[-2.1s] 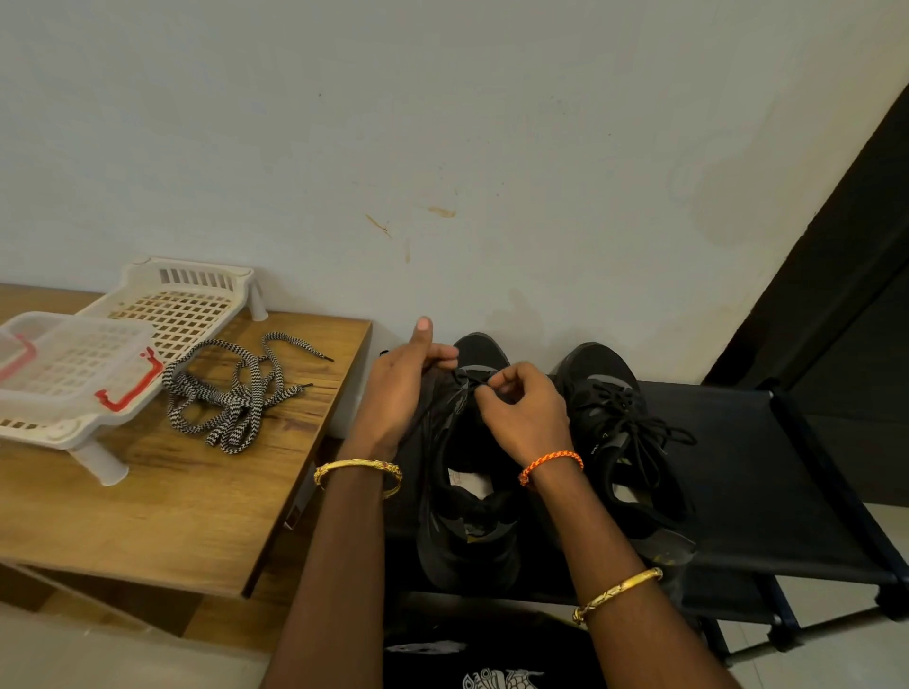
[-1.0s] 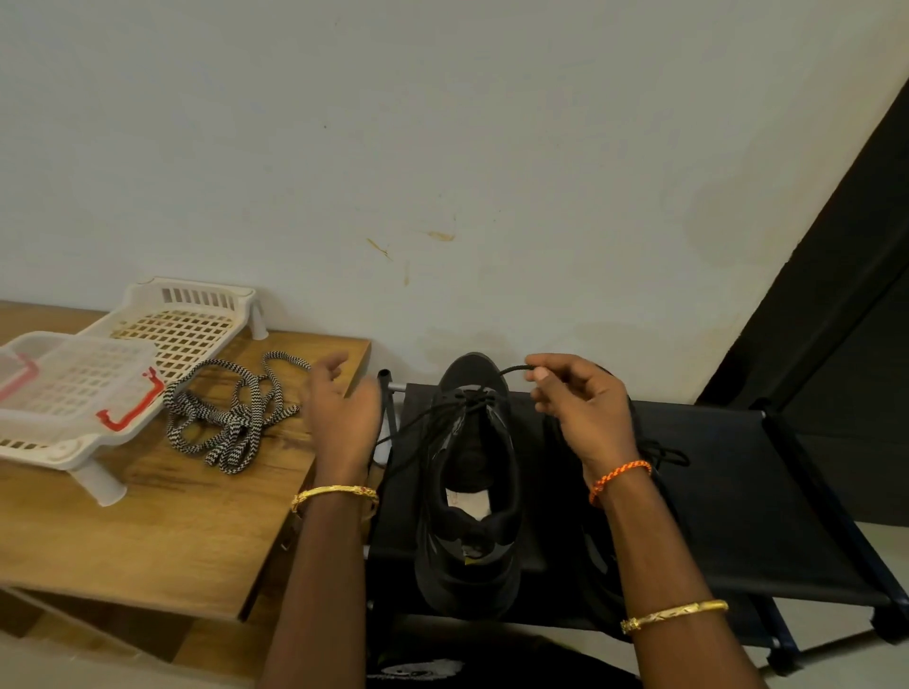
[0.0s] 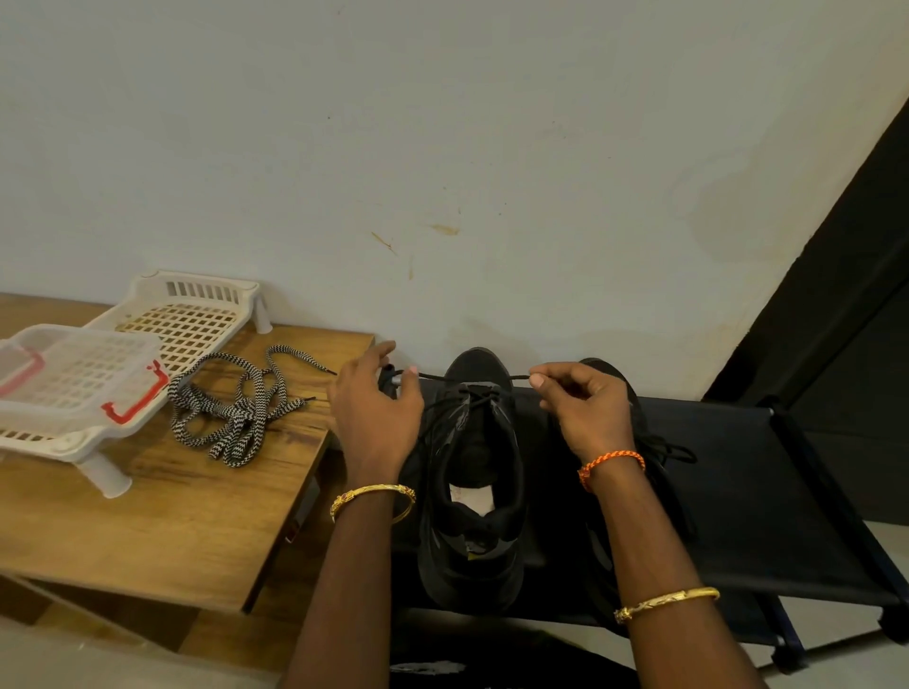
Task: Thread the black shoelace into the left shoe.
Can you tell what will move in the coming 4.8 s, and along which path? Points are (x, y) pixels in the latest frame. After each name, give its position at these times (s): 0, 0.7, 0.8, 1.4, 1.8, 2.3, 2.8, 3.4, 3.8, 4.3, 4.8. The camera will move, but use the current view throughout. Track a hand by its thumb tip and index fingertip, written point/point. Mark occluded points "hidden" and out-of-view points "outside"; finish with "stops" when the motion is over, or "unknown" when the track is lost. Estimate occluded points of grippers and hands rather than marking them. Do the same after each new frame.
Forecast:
black shoelace: (473, 389) (493, 395) (495, 395) (497, 397) (501, 397) (497, 399) (491, 399) stops
left hand: (417, 362)/(409, 343) (475, 391)/(472, 398) (478, 396)/(474, 400) (490, 400)/(493, 408) (487, 403)/(487, 398) (472, 422)/(456, 409) stops
right hand: (532, 379)/(528, 369) (517, 399)/(518, 391) (518, 403)/(518, 394) (508, 409)/(501, 405) (534, 383)/(531, 389) (650, 378)/(652, 370) (554, 389)/(541, 393) (523, 400)/(504, 388) (554, 406)/(535, 397) (554, 402)/(543, 384) (537, 406)/(524, 404)

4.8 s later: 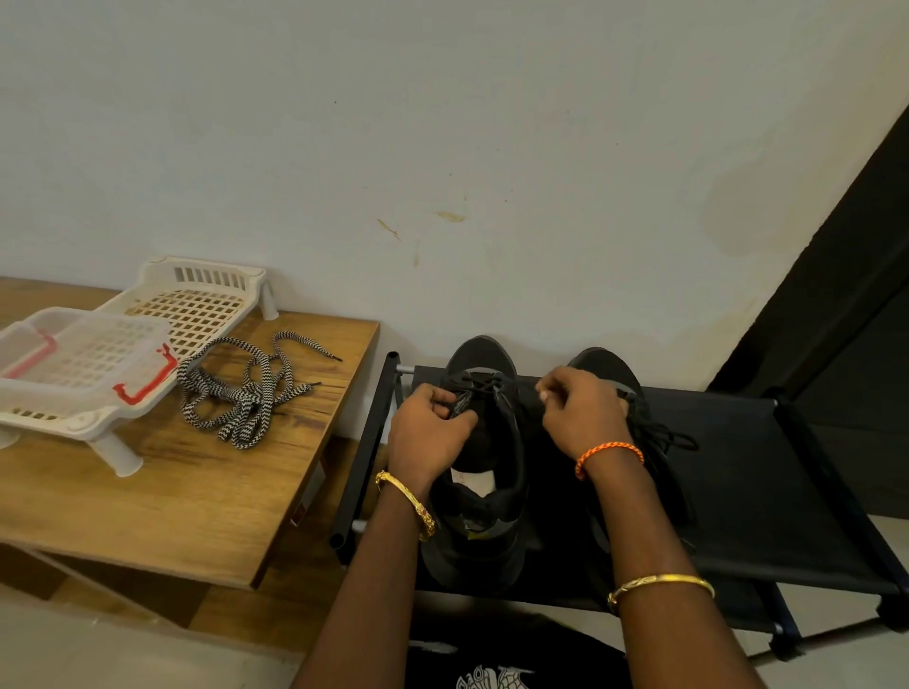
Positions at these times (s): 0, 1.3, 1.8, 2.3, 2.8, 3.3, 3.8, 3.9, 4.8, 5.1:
black shoelace: (489, 382) (483, 384) (533, 368) (486, 383) (488, 378) (487, 381) (484, 382) (484, 384) (474, 383) (472, 383)
left hand: (471, 410)/(456, 397) (446, 382)/(444, 388) (522, 370)/(541, 382) (428, 365)/(440, 356) (454, 381)/(461, 376) (470, 370)/(469, 373) (477, 413)/(466, 391) (473, 411)/(467, 389) (456, 383)/(463, 398) (460, 384)/(461, 396)
right hand: (540, 393)/(527, 391) (526, 401)/(520, 405) (550, 343)/(548, 325) (596, 366)/(593, 344) (571, 363)/(559, 354) (518, 379)/(507, 347) (507, 382)/(502, 383) (505, 387)/(502, 392) (477, 402)/(473, 405) (476, 403)/(475, 391)

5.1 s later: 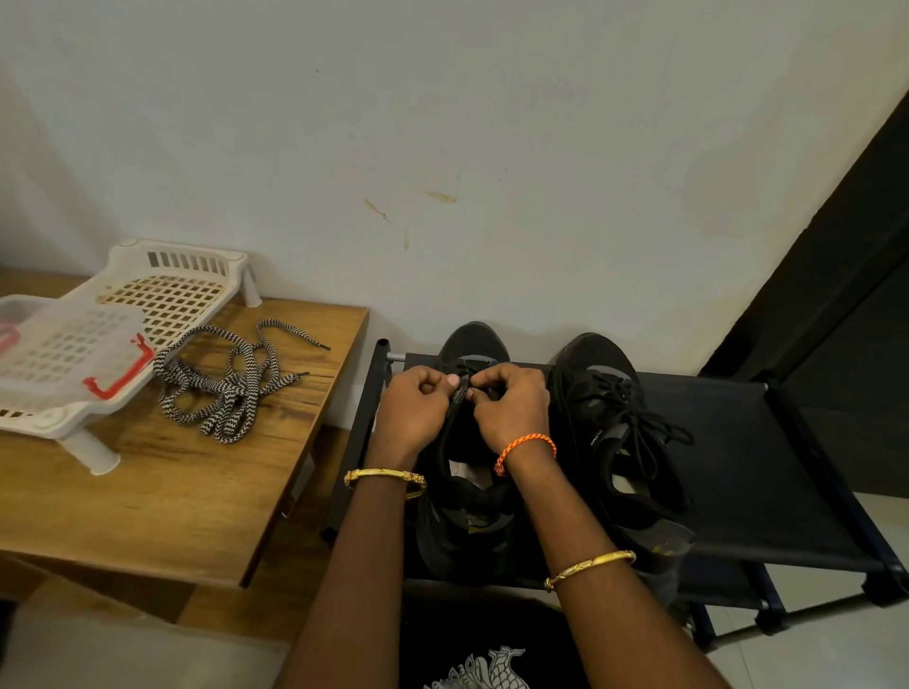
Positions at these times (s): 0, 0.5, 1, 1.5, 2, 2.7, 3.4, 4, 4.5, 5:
left hand: (453, 373)/(455, 385) (309, 352)/(317, 350) (439, 368)/(443, 374) (419, 356)/(421, 363) (417, 319)/(424, 324) (448, 368)/(451, 377) (445, 375)/(449, 391) (445, 368)/(451, 384) (413, 322)/(425, 315) (404, 352)/(353, 344)
right hand: (470, 393)/(469, 380) (505, 422)/(519, 389) (499, 419)/(510, 399) (495, 416)/(515, 396) (493, 416)/(516, 396) (493, 415)/(515, 396) (491, 416)/(517, 395) (488, 402)/(500, 390) (474, 345)/(468, 353) (538, 341)/(528, 350)

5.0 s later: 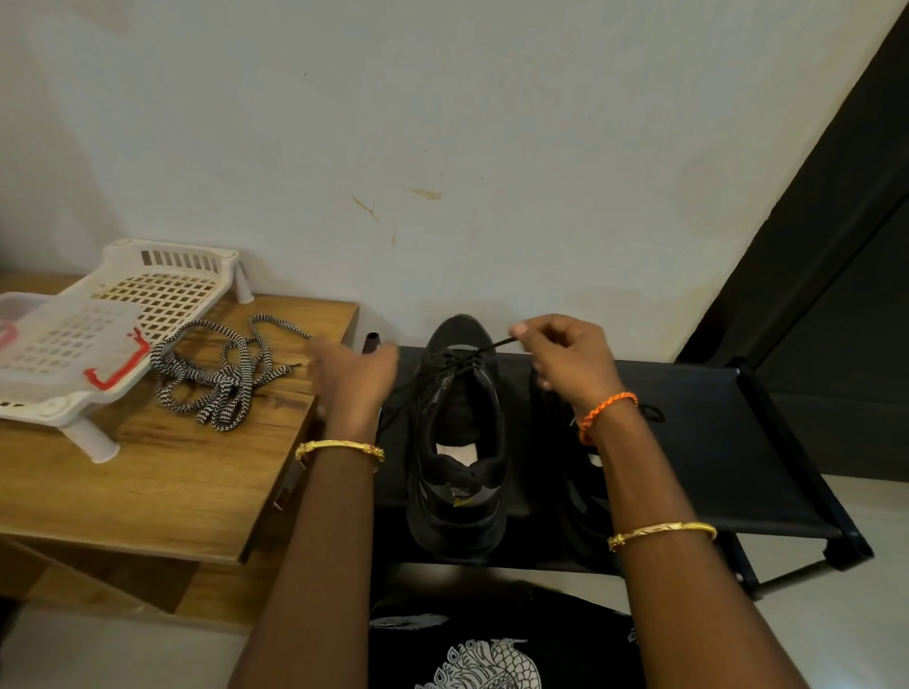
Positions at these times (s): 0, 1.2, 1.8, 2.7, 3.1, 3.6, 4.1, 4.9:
black shoelace: (460, 359) (478, 351) (481, 359) (479, 361) (479, 363) (469, 365) (482, 367) (476, 369)
left hand: (393, 341)/(345, 334) (479, 336)/(479, 335) (465, 367)/(469, 371) (485, 368)/(483, 371) (461, 383)/(442, 364) (451, 397)/(440, 380) (451, 398)/(434, 384) (463, 397)/(424, 378)
right hand: (519, 327)/(510, 336) (489, 338)/(483, 339) (503, 350)/(499, 360) (497, 369)/(492, 371) (614, 345)/(609, 334) (493, 376)/(486, 376) (625, 342)/(616, 334) (599, 350)/(585, 350)

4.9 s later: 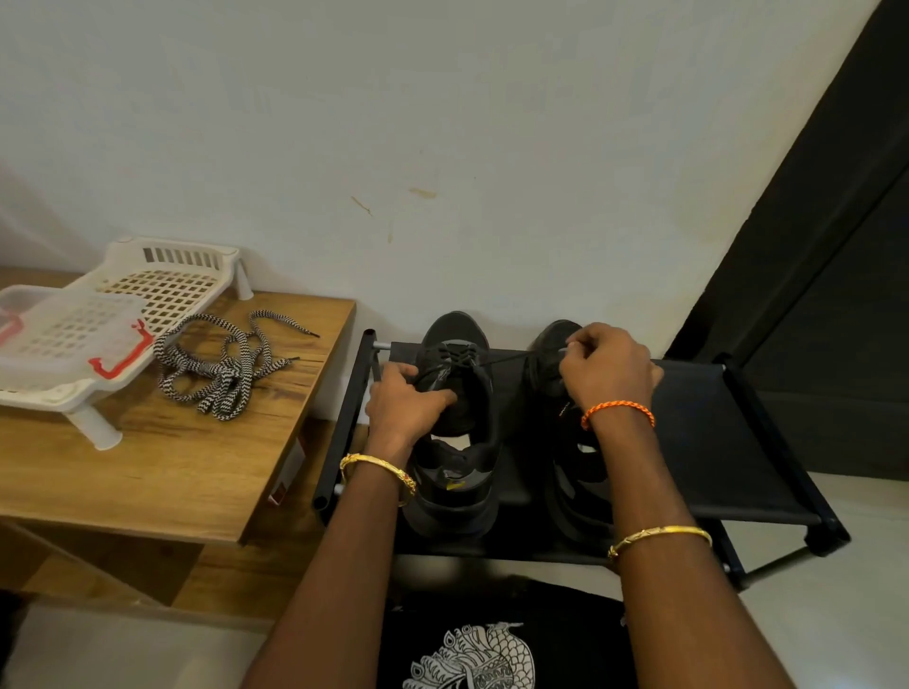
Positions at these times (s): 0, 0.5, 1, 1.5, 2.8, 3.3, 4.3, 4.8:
black shoelace: (469, 361) (461, 357) (464, 358) (463, 357) (468, 350) (450, 355) stops
left hand: (457, 388)/(420, 370) (430, 366)/(434, 370) (430, 360)/(431, 373) (429, 354)/(428, 373) (441, 339)/(452, 354) (445, 343)/(443, 338) (424, 361)/(432, 367) (427, 359)/(436, 370)
right hand: (586, 342)/(574, 342) (491, 359)/(477, 360) (515, 376)/(505, 367) (504, 378)/(494, 381) (549, 334)/(536, 333) (453, 366)/(439, 335) (456, 365)/(454, 368) (445, 368)/(444, 368)

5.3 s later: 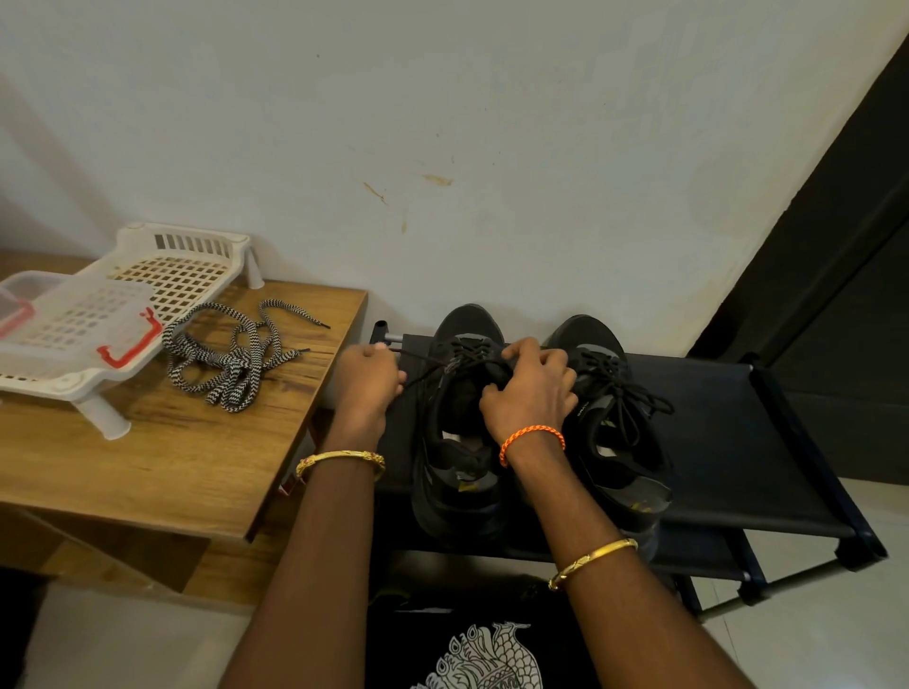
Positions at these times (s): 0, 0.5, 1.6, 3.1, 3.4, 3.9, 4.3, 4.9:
black shoelace: (454, 358) (455, 356) (462, 354) (462, 354) (437, 357) (455, 350) (477, 342) (480, 347)
left hand: (375, 345)/(393, 352) (424, 350)/(428, 362) (445, 357)/(446, 368) (435, 360)/(438, 369) (461, 306)/(486, 319) (354, 332)/(361, 332) (467, 330)/(470, 323) (471, 340)/(471, 312)
right hand: (495, 386)/(507, 351) (487, 382)/(501, 370) (485, 383)/(499, 376) (486, 382)/(500, 377) (444, 355)/(436, 330) (545, 314)/(542, 314) (488, 331)/(493, 327) (500, 346)/(498, 343)

